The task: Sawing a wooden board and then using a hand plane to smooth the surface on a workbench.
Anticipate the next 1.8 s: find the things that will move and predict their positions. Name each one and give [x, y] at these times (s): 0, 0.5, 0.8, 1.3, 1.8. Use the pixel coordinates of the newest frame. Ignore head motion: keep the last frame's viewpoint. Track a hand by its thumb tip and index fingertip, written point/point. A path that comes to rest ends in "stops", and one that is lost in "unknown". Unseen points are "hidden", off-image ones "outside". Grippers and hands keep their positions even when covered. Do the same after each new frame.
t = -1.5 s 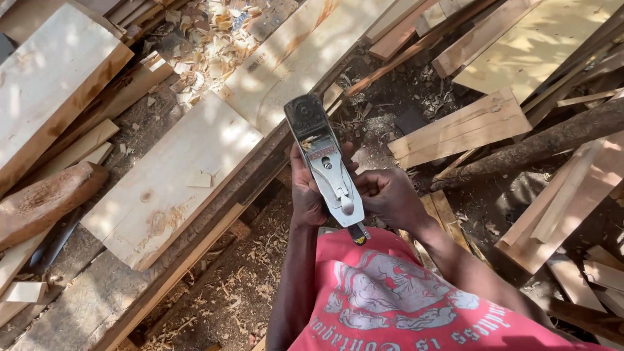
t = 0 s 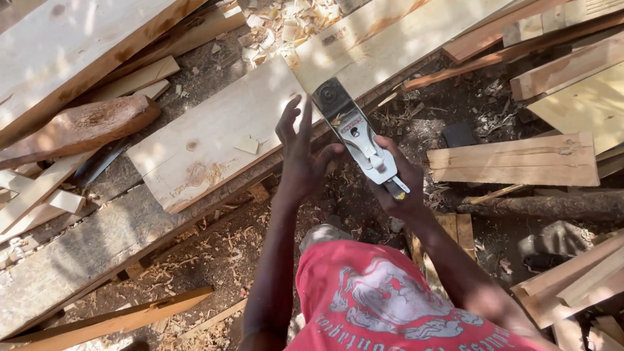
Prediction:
metal hand plane: [359, 137] [354, 180] [340, 101] [305, 18] [313, 12]
left hand: [347, 150]/[309, 97] [299, 144]/[298, 144] [243, 35]/[245, 34] [258, 33]/[263, 57] [257, 31]/[267, 53]
right hand: [373, 172]/[382, 139] [372, 208]/[369, 182] [351, 122]/[354, 100] [301, 17]/[311, 5] [314, 14]/[322, 11]

